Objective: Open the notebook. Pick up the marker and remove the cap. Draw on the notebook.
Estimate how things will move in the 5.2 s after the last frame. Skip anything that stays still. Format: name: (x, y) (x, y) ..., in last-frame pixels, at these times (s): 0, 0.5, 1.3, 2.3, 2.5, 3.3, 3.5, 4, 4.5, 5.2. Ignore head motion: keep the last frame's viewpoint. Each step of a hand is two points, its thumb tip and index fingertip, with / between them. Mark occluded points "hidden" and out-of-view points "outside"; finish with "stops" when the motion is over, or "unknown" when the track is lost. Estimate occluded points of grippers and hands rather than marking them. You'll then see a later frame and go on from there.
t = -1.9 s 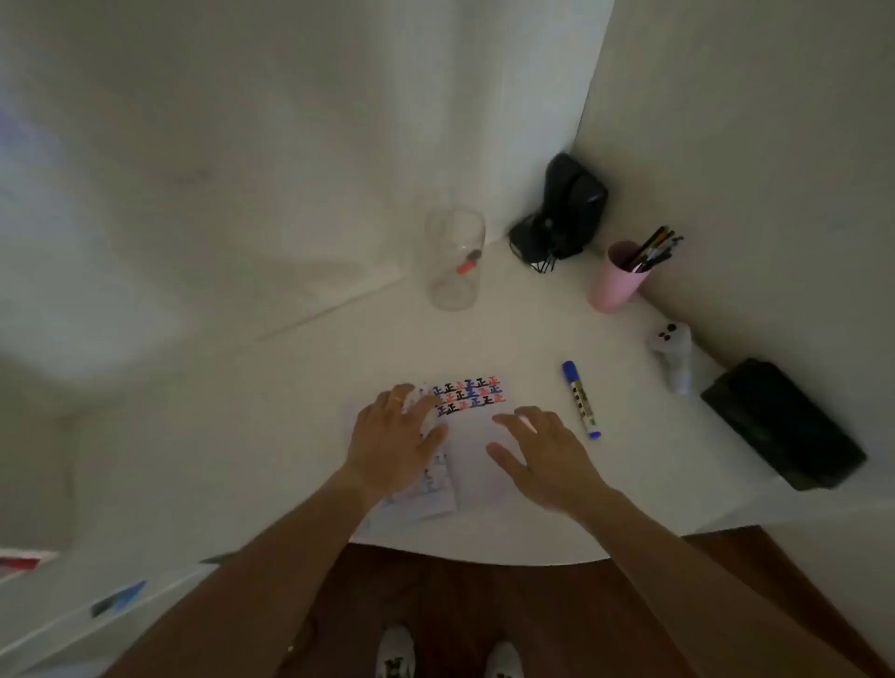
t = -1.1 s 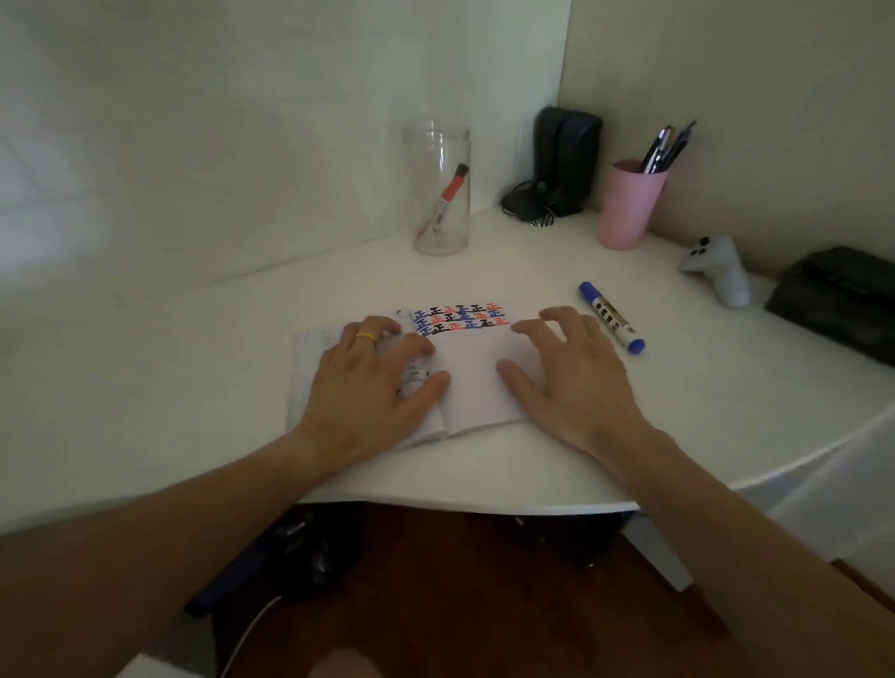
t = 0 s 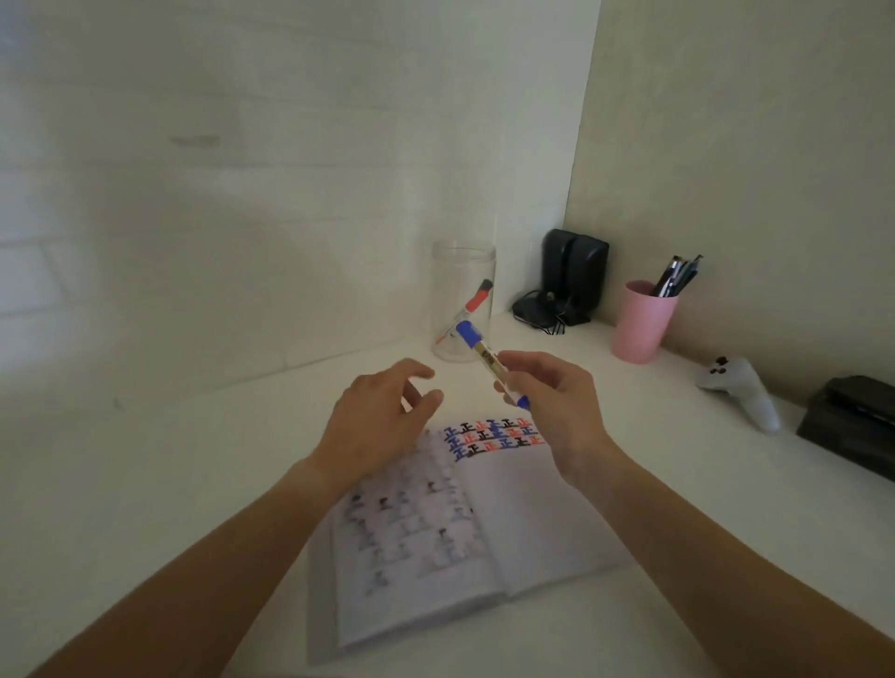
blue whiteboard marker: (495, 366) (493, 364) (519, 368) (550, 379) (541, 397) (517, 432) (523, 429) (525, 429) (524, 432) (532, 428)
blue marker cap: (468, 334) (452, 387) (498, 397) (437, 400) (434, 405) stops
left hand: (442, 391)/(435, 374) (454, 390)/(440, 385) (484, 387)/(470, 439) (446, 410)/(436, 425) (440, 449)/(434, 430) (439, 458)/(421, 436) stops
right hand: (512, 378)/(497, 359) (508, 375)/(496, 360) (504, 365)/(488, 384) (512, 385)/(513, 391) (500, 407)/(496, 407) (473, 446)/(475, 445) (480, 444)/(482, 443) (482, 446)/(483, 446) (479, 452)/(477, 449) (490, 449)/(490, 450)

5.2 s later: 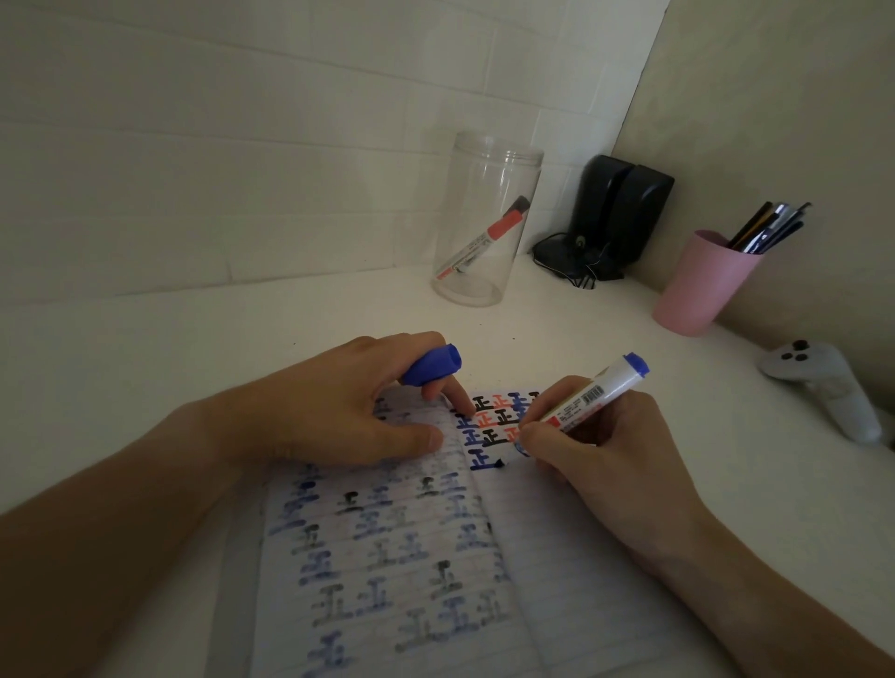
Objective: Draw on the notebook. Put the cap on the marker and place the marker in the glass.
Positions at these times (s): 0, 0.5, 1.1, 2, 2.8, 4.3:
blue whiteboard marker: (579, 407) (608, 291) (548, 341) (513, 383) (538, 362) (498, 234)
blue marker cap: (432, 365) (429, 354) (419, 326) (440, 380) (533, 300) (523, 205)
left hand: (445, 433)/(426, 399) (450, 406)/(439, 395) (436, 331)/(437, 321) (458, 345)/(442, 409) (419, 328)/(398, 348) (418, 345)/(370, 379)
right hand: (522, 432)/(523, 435) (567, 283)/(565, 268) (551, 337)/(543, 323) (523, 385)/(516, 363) (541, 346)/(531, 272) (609, 359)/(584, 384)

